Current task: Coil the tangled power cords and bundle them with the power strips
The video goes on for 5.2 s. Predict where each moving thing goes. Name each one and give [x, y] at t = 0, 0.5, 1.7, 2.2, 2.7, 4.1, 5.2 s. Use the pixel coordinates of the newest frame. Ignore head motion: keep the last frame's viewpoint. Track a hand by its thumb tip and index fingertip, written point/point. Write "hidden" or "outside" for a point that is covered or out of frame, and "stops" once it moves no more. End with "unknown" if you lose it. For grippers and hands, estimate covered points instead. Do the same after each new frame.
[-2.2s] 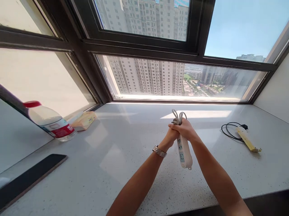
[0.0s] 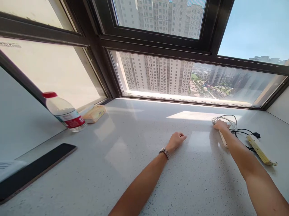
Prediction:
white power strip with grey cord: [223, 137] [221, 133] [220, 131] [220, 131] [220, 131] [219, 136] [204, 142]
yellowed power strip with black cord: [259, 150] [259, 150] [275, 156] hidden hidden [270, 154] [265, 157]
left hand: [188, 136]/[183, 141] [187, 136]/[184, 141] [187, 135]/[184, 140] [188, 135]/[184, 141] [188, 135]/[184, 141] [188, 136]/[185, 141] [199, 116]/[203, 116]
right hand: [214, 127]/[217, 123] [220, 136]/[223, 129] [249, 143]/[245, 146] unknown

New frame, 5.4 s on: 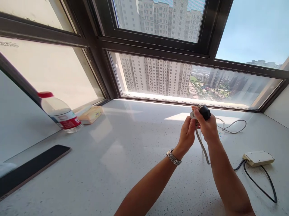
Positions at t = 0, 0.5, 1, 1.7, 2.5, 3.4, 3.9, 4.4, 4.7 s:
white power strip with grey cord: [201, 144] [219, 135] [219, 136] [217, 133] [219, 134] [220, 135] [222, 136] [221, 139] [219, 138]
left hand: [194, 118]/[197, 119] [195, 117]/[196, 116] [197, 125]/[197, 121] [185, 121]/[185, 119] [186, 118]/[190, 113] [198, 127]/[190, 114] [202, 133]/[190, 115] [195, 125]/[185, 116] [171, 111]/[162, 112]
right hand: [194, 110]/[191, 109] [200, 107]/[193, 107] [192, 113]/[191, 108] [195, 111]/[186, 115] [201, 109]/[191, 112] [197, 108]/[187, 112] [194, 112]/[188, 116] [187, 115]/[182, 120] [172, 155]/[176, 157]

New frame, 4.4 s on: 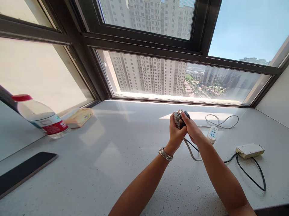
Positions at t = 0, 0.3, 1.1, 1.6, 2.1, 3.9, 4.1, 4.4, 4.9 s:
white power strip with grey cord: [212, 135] [212, 135] [238, 134] [245, 131] [251, 135] [249, 137] [248, 136] [249, 138] [250, 139]
yellowed power strip with black cord: [250, 151] [247, 151] [268, 153] [272, 152] [272, 153] [267, 152] [255, 149] [241, 148] [230, 147]
left hand: [190, 123]/[179, 115] [164, 111]/[156, 112] unknown
right hand: [181, 113]/[177, 119] [168, 155]/[173, 156] [231, 139]/[231, 141] [245, 133]/[243, 135] [241, 140]/[239, 136] [199, 131]/[204, 133] [201, 119]/[208, 128] [195, 124]/[208, 132] [187, 121]/[189, 129]

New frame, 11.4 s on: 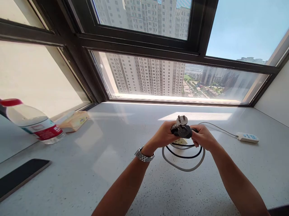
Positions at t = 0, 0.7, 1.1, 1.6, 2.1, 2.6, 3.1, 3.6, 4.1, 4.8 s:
white power strip with grey cord: [248, 138] [247, 137] [247, 138] [243, 138] [224, 130] [202, 143] [208, 147] [206, 147] [206, 135] [202, 160]
yellowed power strip with black cord: [180, 143] [173, 136] [175, 139] [156, 133] [139, 127] [159, 140] [160, 133] [164, 132] [124, 118] [173, 140]
left hand: [185, 135]/[179, 134] [175, 121]/[168, 125] [164, 111]/[154, 120] unknown
right hand: [183, 132]/[188, 138] [178, 134]/[180, 138] [187, 124]/[187, 122] [204, 128]/[207, 132] [219, 113]/[228, 125] [216, 126]/[216, 126] [218, 114]/[220, 112] [180, 144]/[179, 128] [183, 136]/[185, 140] [206, 156]/[206, 153]

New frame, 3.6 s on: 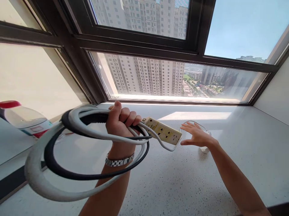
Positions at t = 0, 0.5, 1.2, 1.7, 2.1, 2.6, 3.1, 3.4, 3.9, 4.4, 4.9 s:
white power strip with grey cord: [205, 146] [205, 134] [201, 159] [215, 130] [214, 130] [202, 135] [193, 133] [190, 133] [195, 127] [227, 132] [196, 144]
yellowed power strip with black cord: [163, 131] [123, 118] [172, 140] [183, 152] [179, 172] [157, 147] [152, 139] [146, 136] [126, 141] [131, 143] [168, 168]
left hand: [120, 99]/[116, 119] [38, 110]/[58, 125] [180, 132]/[169, 134] [191, 147]/[183, 148] [192, 149]/[192, 150] [143, 110]/[139, 121] [111, 99]/[112, 116] [91, 107]/[94, 118] [63, 106]/[76, 120] [153, 113]/[144, 121] [185, 143]/[177, 146]
right hand: [179, 144]/[178, 128] [182, 136]/[185, 140] [205, 156]/[205, 152] [189, 163]/[193, 137] [185, 152]/[190, 132] [179, 145]/[183, 144] [185, 132]/[189, 133] [185, 141]/[185, 127] [198, 132]/[197, 119] [245, 120]/[240, 110] [197, 119]/[192, 120]

